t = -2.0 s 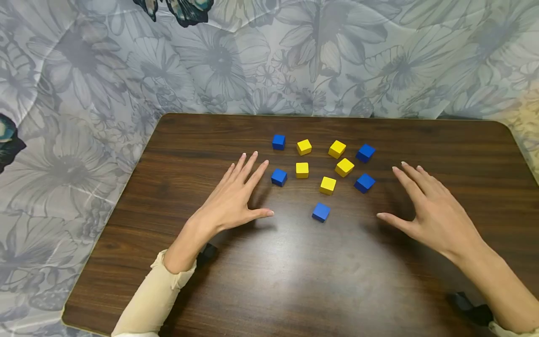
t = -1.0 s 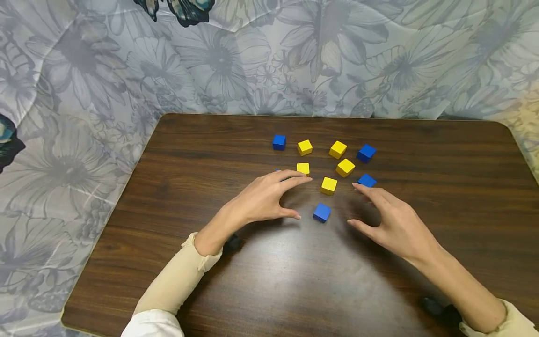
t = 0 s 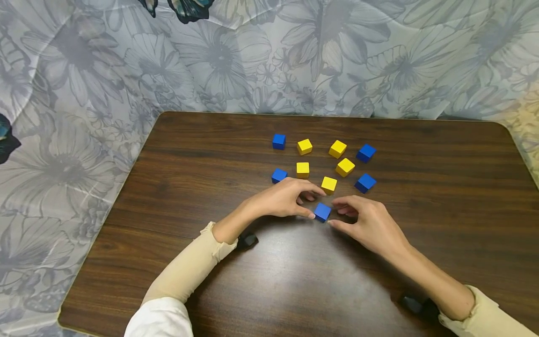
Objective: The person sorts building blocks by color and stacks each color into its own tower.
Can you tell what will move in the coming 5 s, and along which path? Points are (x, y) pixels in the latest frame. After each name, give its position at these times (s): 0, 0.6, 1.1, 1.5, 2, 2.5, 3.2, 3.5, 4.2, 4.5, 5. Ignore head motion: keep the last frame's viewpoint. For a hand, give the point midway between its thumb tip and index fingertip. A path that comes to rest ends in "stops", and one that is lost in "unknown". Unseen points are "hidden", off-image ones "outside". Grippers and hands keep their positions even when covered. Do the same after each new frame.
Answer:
blue cube block: (323, 212) (322, 211) (322, 209) (320, 206) (310, 202) (297, 202) (274, 196) (266, 197) (257, 199) stops
left hand: (328, 207) (326, 211) (327, 209) (324, 207) (313, 203) (300, 203) (276, 198) (269, 198) (259, 200) stops
right hand: (339, 214) (334, 217) (334, 214) (331, 210) (322, 206) (309, 205) (285, 200) (278, 202) (268, 203) stops

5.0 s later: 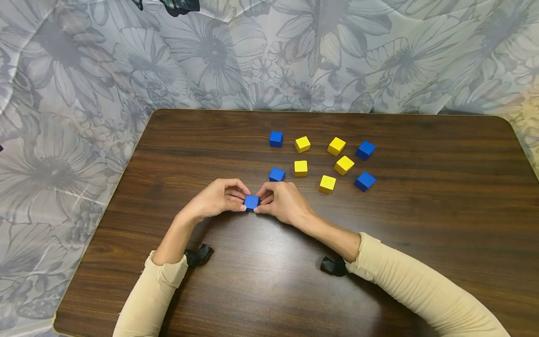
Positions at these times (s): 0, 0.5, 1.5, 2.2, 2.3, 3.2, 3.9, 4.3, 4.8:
blue cube block: (277, 175) (277, 175) (277, 175) (276, 175) (276, 175) (276, 175) (275, 177) (276, 182) (272, 191)
right hand: (263, 207) (262, 206) (275, 183) (284, 176) (284, 176) (284, 176) (283, 178) (284, 183) (280, 192)

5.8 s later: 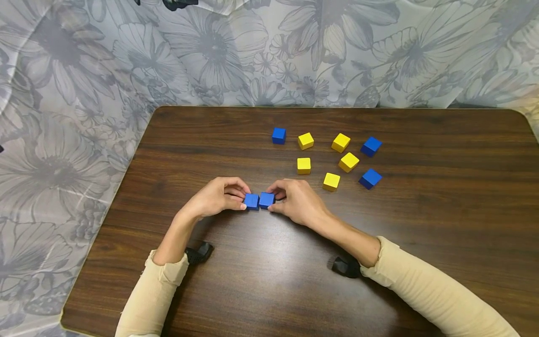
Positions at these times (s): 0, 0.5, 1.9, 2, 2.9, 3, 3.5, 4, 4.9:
right hand: (274, 201) (273, 203) (276, 195) (277, 192) (307, 177) (311, 174) (334, 168) (354, 165) (381, 166)

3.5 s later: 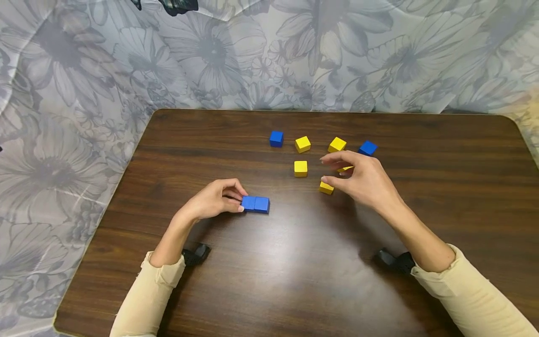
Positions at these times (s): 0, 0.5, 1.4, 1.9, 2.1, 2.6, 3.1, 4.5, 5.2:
blue cube block: (366, 181) (366, 181) (366, 181) (366, 181) (365, 181) (364, 181) (366, 177) (336, 168) (303, 169)
right hand: (330, 170) (349, 167) (377, 169) (376, 176) (374, 178) (373, 181) (377, 175) (347, 170) (316, 170)

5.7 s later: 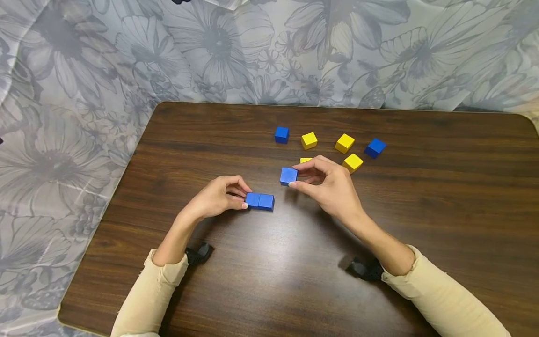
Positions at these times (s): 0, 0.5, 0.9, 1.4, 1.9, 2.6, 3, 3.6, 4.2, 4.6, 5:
blue cube block: (288, 176) (271, 183) (261, 187) (254, 192) (251, 194) stops
right hand: (300, 178) (281, 185) (270, 189) (264, 193) (261, 196) (262, 198) (262, 198) (262, 198) (264, 192) (276, 182) (290, 174)

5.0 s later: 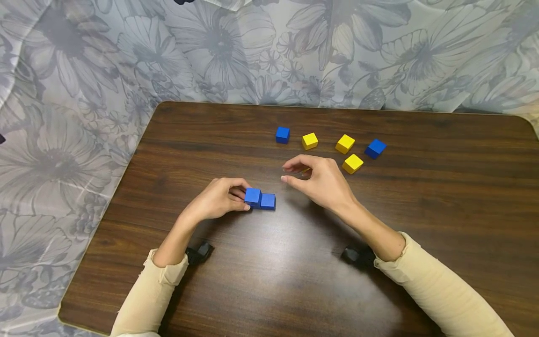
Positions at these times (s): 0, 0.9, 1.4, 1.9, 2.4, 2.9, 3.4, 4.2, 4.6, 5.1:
blue cube block: (376, 149) (376, 149) (376, 149) (376, 149) (376, 149) (376, 149) (375, 148) (376, 146) (372, 144) (366, 144)
right hand: (291, 174) (334, 157) (359, 147) (376, 142) (385, 145) (386, 149) (387, 148) (387, 146) (383, 144) (376, 145)

